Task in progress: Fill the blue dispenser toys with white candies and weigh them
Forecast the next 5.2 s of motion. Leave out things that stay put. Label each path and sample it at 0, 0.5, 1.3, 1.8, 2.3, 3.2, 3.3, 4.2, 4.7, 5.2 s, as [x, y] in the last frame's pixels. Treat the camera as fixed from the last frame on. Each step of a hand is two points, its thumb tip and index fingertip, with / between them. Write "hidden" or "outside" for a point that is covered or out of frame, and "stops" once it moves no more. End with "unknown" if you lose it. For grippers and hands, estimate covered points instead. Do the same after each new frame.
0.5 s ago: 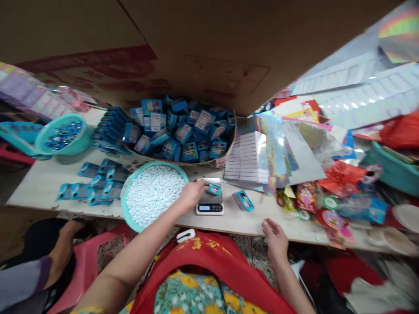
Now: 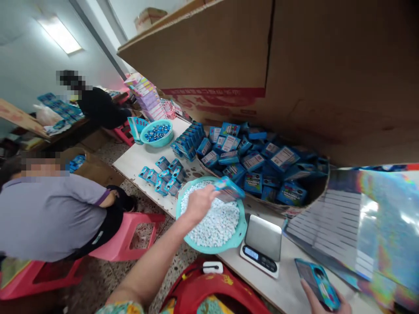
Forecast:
blue dispenser toy: [228, 189] [189, 168] stops
blue dispenser toy: [315, 275] [308, 271] [272, 228] [272, 228] [272, 228] [220, 208] [220, 208] [267, 230] stops
blue dispenser toy: hidden hidden hidden hidden hidden hidden hidden [318, 183] [330, 182] [331, 295]
left hand: [218, 192]/[215, 195] [186, 169]/[186, 170] [219, 197]/[214, 197] [204, 183]/[204, 187] [211, 184]/[210, 189] [203, 177]/[206, 189] [203, 176]/[206, 188] [211, 197]/[207, 189] [208, 203]/[205, 199] [229, 199]/[226, 194]

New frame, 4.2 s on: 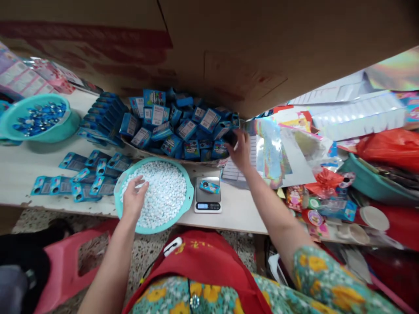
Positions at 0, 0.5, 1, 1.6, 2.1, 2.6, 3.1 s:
blue dispenser toy: [230, 138] [236, 134] [247, 209] [240, 206] [241, 205] stops
left hand: [148, 184]/[142, 177] [145, 193]/[142, 189] [166, 178]/[164, 175] [154, 184]/[152, 181] [200, 189]/[203, 188] [207, 182]/[211, 182] [178, 182]/[177, 181]
right hand: [226, 145]/[232, 132] [240, 135]/[242, 135] [245, 208]/[252, 202] [237, 209]/[244, 201] [238, 208]/[244, 201] stops

